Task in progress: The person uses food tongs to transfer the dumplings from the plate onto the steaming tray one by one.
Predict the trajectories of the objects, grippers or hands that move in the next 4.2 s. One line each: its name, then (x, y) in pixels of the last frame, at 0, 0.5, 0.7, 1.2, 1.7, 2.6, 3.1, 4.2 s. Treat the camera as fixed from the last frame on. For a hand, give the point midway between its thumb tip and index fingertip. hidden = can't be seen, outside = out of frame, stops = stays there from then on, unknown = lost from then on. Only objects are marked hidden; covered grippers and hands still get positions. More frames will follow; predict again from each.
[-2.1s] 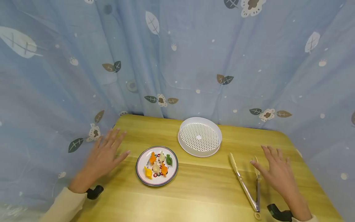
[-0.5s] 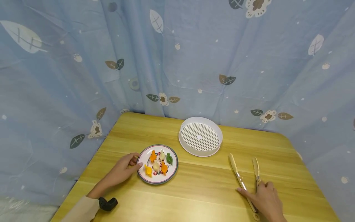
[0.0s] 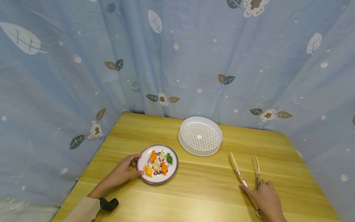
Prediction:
metal food tongs with cream tips: (251, 182) (253, 178) (252, 175) (248, 165) (238, 164) (219, 165) (208, 167) (189, 169)
right hand: (248, 186) (251, 181) (251, 181) (246, 174) (236, 171) (217, 170) (207, 170) (190, 175)

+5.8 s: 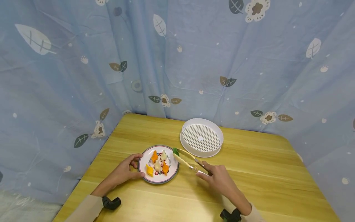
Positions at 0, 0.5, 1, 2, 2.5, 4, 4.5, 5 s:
metal food tongs with cream tips: (195, 165) (200, 159) (209, 150) (216, 137) (215, 136) (206, 145) (196, 153) (188, 163)
green dumpling: (176, 152) (180, 144) (191, 133) (204, 126) stops
right hand: (197, 171) (202, 162) (210, 153) (218, 141) (217, 141) (207, 149) (198, 157) (189, 167)

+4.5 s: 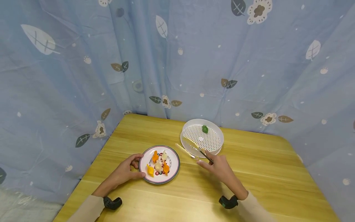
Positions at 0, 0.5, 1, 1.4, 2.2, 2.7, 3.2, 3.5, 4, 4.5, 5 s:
metal food tongs with cream tips: (196, 154) (189, 164) (187, 173) (187, 176) (187, 175) (193, 171) (199, 164) (203, 159) (209, 148) (211, 141) (208, 137)
orange dumpling: (166, 168) (166, 168) (166, 168) (166, 168) (167, 166) (172, 158) (180, 149) (184, 143) (193, 133) (197, 128) (197, 126)
right hand: (199, 158) (190, 167) (188, 176) (189, 183) (189, 179) (195, 173) (201, 167) (205, 162) (211, 152) (213, 145) (209, 142)

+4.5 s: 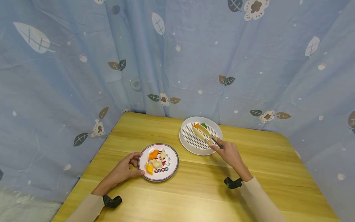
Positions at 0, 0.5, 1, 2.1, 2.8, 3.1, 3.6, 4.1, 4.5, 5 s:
metal food tongs with cream tips: (209, 139) (207, 134) (206, 134) (205, 138) (195, 150) (191, 156) (185, 167) (182, 169) (178, 171) (177, 171)
right hand: (211, 142) (208, 139) (209, 140) (206, 142) (197, 154) (194, 159) (187, 171) (184, 173) (181, 175) (179, 174)

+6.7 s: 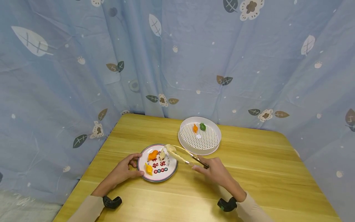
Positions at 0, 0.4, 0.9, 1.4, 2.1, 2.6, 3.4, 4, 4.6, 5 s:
metal food tongs with cream tips: (190, 160) (197, 157) (205, 149) (214, 145) (219, 140) (219, 137) (217, 136) (212, 139) (199, 148) (190, 154)
white dumpling: (171, 149) (177, 142) (188, 136) (200, 131) (209, 129) stops
right hand: (192, 162) (198, 158) (207, 153) (217, 148) (223, 145) (221, 146) (220, 145) (215, 143) (200, 151) (191, 161)

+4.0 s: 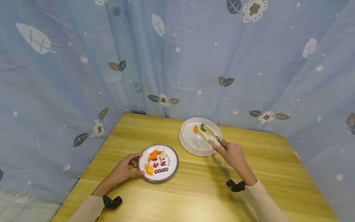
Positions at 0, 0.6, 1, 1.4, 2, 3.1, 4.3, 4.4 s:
metal food tongs with cream tips: (213, 140) (200, 149) (191, 155) (183, 161) (178, 164) (184, 161) (200, 141) (201, 140)
white dumpling: (163, 155) (163, 155) (163, 155) (163, 155) (163, 155) (168, 150) (189, 129) (190, 128)
right hand: (215, 144) (201, 152) (192, 161) (185, 167) (181, 170) (185, 167) (203, 145) (203, 144)

